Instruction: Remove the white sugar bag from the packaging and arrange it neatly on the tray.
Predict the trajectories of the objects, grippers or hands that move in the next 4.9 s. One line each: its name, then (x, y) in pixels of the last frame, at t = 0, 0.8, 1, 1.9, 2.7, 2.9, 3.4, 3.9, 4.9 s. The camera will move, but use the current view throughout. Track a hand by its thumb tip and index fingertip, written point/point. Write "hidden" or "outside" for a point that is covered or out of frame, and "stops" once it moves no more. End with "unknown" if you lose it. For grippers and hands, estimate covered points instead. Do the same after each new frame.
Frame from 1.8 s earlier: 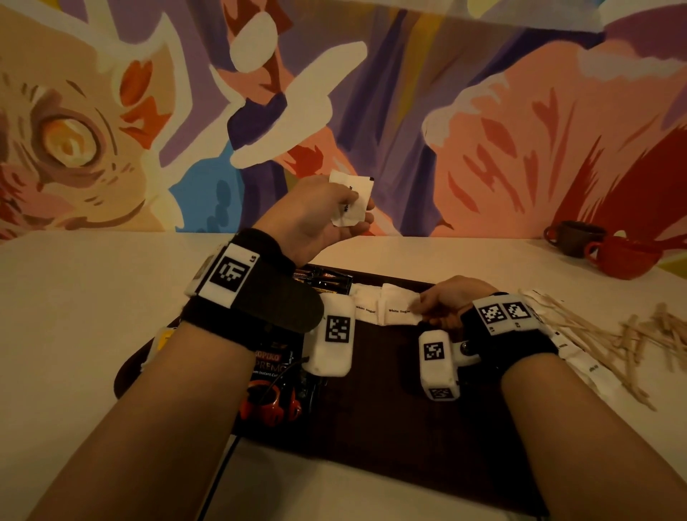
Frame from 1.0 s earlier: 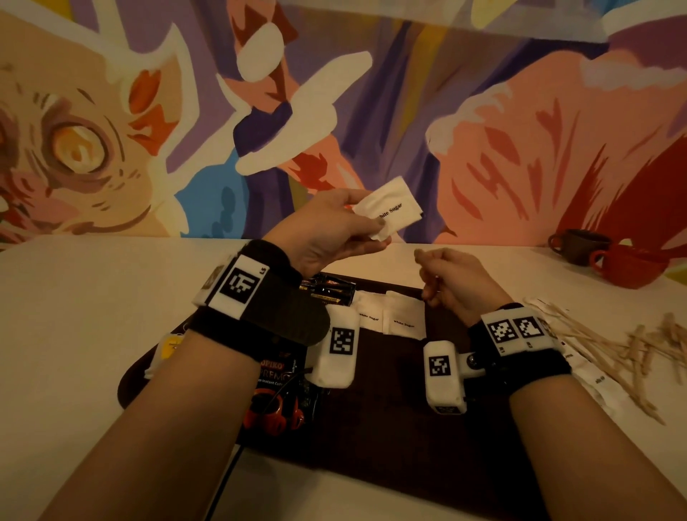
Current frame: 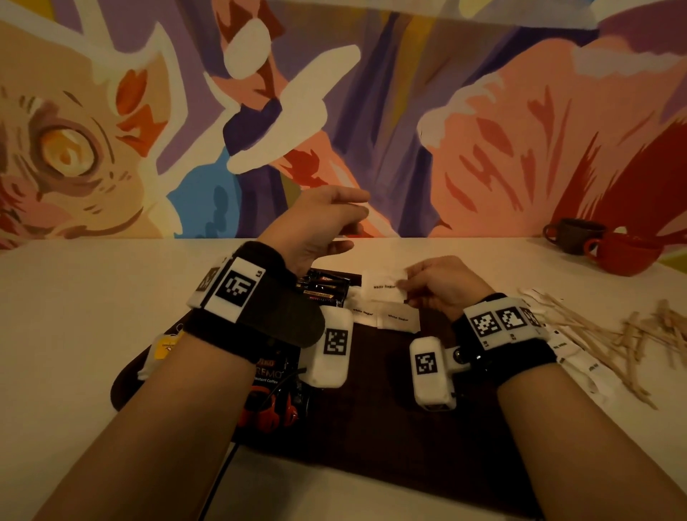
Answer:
white sugar packet: (383, 287) (368, 305) stops
bunch of white sugar packets: hidden hidden hidden (548, 340) (561, 308) (533, 285) (454, 282) (357, 276) (327, 272)
white sugar packet: hidden hidden hidden hidden hidden hidden hidden (429, 264) (398, 315)
left hand: (364, 210)/(371, 195) (379, 206)/(388, 195) (405, 207)/(416, 196) (574, 311)/(530, 323) (510, 304)/(496, 314) (506, 268)/(511, 313) (455, 262)/(452, 260) (365, 270)/(364, 228) (332, 262)/(325, 223)
right hand: (395, 288)/(401, 278) (381, 294)/(382, 296) (422, 250)/(421, 254) (559, 404)/(518, 349) (563, 323)/(552, 302) (539, 297)/(535, 270) (453, 284)/(451, 258) (419, 280)/(413, 257) (410, 319)/(409, 308)

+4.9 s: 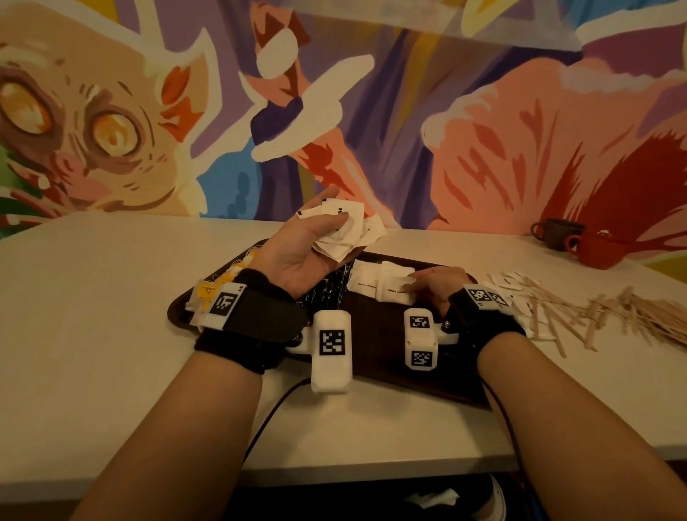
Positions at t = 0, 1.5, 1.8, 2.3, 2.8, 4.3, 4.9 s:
bunch of white sugar packets: (342, 228) (366, 264) (365, 267) (367, 269) (345, 241) (360, 243) (353, 242)
white sugar packet: hidden (388, 243) (400, 237) (383, 228) (388, 271) (367, 288) (367, 288)
left hand: (347, 219)/(343, 189) (365, 206)/(391, 231) (380, 216)/(394, 240) (378, 236)/(374, 238) (344, 215)/(348, 217) (352, 251)/(356, 205) (380, 261)/(371, 212)
right hand: (406, 285)/(406, 278) (394, 244)/(399, 241) (406, 232)/(400, 217) (395, 235)/(392, 231) (394, 267)/(396, 260) (401, 214)/(391, 230) (387, 245)/(391, 248)

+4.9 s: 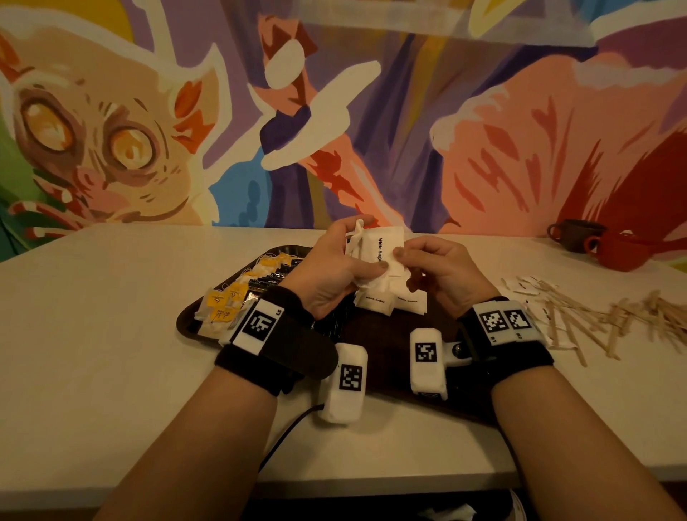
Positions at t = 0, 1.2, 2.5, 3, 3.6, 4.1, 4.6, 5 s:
bunch of white sugar packets: (360, 249) (362, 267) (352, 239) (349, 232) (340, 228) (332, 221) stops
white sugar packet: (383, 249) (406, 277) (407, 306) stops
white sugar packet: hidden hidden (376, 258) (374, 241) (401, 246) (376, 306) (371, 308) (369, 309)
left hand: (387, 268)/(377, 219) (373, 245)/(382, 241) (355, 269)/(367, 215) (370, 262)/(364, 214) (351, 236)/(358, 219) (347, 233)/(353, 213) stops
right hand: (394, 252)/(398, 255) (413, 268)/(420, 267) (405, 249)/(400, 249) (391, 265)/(393, 242) (415, 254)/(416, 249) (393, 301)/(389, 301) (384, 295)/(387, 292) (391, 205)/(381, 229)

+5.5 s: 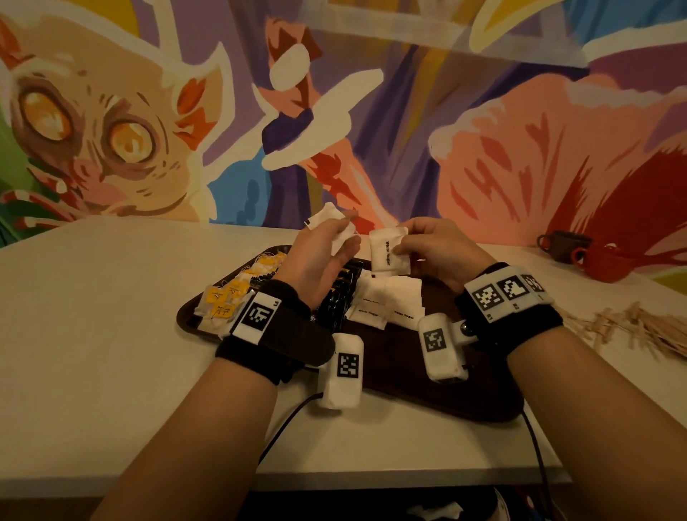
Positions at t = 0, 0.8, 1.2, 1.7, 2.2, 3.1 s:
white sugar packet: (389, 249) (404, 322) stops
white sugar packet: (332, 223) (335, 225) (341, 227) (358, 236) (360, 243) (380, 281)
left hand: (346, 223)/(359, 213) (351, 227)/(345, 221) (357, 228)/(351, 219) (370, 246)/(360, 220) (377, 252)/(371, 231) (347, 220)/(348, 217)
right hand: (393, 250)/(391, 239) (402, 313)/(396, 302) (402, 308)/(391, 297) (394, 242)/(386, 236) (380, 248)/(378, 248) (391, 278)/(392, 273)

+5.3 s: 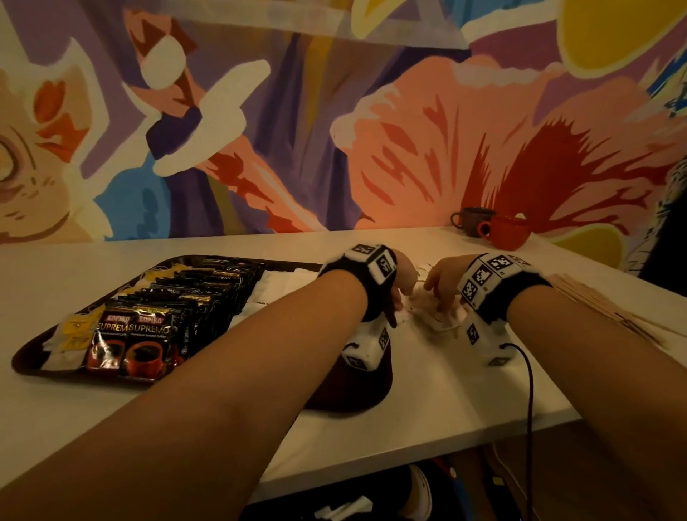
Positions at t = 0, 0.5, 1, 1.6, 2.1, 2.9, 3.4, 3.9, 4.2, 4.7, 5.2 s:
large bunch of white sugar packets: (427, 304) (435, 315) (422, 307) (414, 309) (410, 269) (357, 212) (319, 214) (317, 232) (303, 239) (287, 247) (285, 243)
small bunch of white sugar packets: hidden hidden (437, 265) hidden hidden (412, 221) (341, 207) hidden hidden hidden hidden
wooden stirrer: hidden hidden hidden hidden hidden (433, 251) (405, 268) (370, 290) (388, 300) (390, 285) hidden
left hand: (408, 295)/(402, 296) (426, 305)/(418, 287) (422, 310)/(397, 295) (424, 310)/(434, 281) (414, 271)/(411, 252) (357, 212)/(352, 206) (327, 217)/(338, 205) (329, 232)/(329, 221) (314, 236)/(312, 227) (294, 238)/(302, 234) (291, 238)/(302, 233)
right hand: (443, 315)/(432, 296) (437, 316)/(434, 301) (443, 268)/(454, 269) (431, 262)/(431, 255) (421, 276)/(418, 260) (402, 228)/(414, 209) (337, 219)/(330, 206) (329, 232)/(338, 229) (358, 293)/(366, 287) (403, 283)/(402, 284) (338, 227)/(347, 246)

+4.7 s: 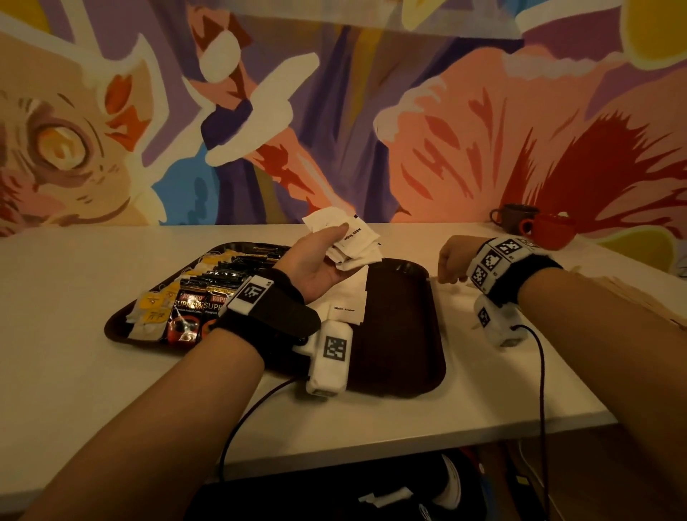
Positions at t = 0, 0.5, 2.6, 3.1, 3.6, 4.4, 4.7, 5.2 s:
large bunch of white sugar packets: (346, 237) (348, 233) (278, 205) (261, 214) (273, 219) (295, 228) (295, 234) (276, 223)
white sugar packet: hidden (361, 230) (353, 282) (354, 291) (349, 291) (337, 293) (337, 293) hidden
white sugar packet: hidden hidden hidden hidden hidden (314, 229) (355, 219) (333, 291)
left hand: (349, 229)/(354, 225) (347, 229)/(357, 224) (279, 195)/(293, 201) (258, 203)/(275, 204) (267, 206)/(286, 206) (304, 231)/(317, 214) (299, 228)/(314, 216) (276, 216)/(287, 201)
right hand: (447, 277)/(446, 278) (391, 220)/(397, 239) (355, 280)/(360, 275) (364, 293)/(365, 283) (367, 270)/(368, 273) (314, 241)/(319, 235) (354, 231)/(357, 220) (330, 290)/(331, 271)

